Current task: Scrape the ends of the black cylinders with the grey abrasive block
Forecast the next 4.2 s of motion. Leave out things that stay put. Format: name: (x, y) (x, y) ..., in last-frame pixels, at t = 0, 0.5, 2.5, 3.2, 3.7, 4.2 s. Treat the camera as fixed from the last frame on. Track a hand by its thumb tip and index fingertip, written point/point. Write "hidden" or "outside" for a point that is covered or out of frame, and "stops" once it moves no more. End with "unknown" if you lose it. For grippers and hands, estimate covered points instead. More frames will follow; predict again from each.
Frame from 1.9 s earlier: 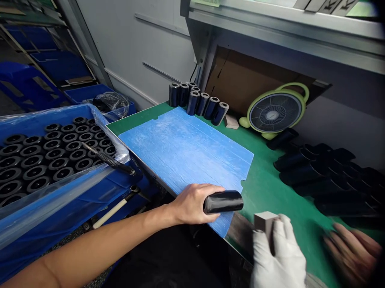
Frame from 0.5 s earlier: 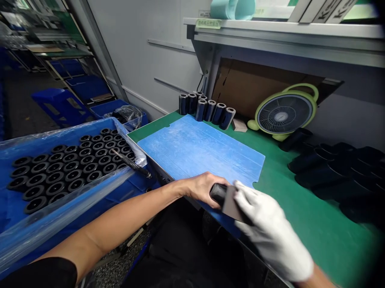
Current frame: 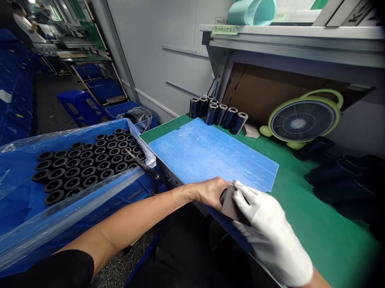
black cylinder: (227, 198) (245, 210) (214, 190) (223, 193) (225, 191) (215, 194)
grey abrasive block: (233, 206) (326, 259) (230, 196) (222, 194) (216, 193) (220, 189)
left hand: (231, 217)/(243, 200) (233, 218)/(247, 199) (218, 210)/(223, 188) (226, 211)/(225, 182) (224, 201)/(227, 185) (222, 200)/(227, 186)
right hand: (250, 216)/(244, 197) (312, 269)/(336, 240) (227, 207)/(236, 183) unknown

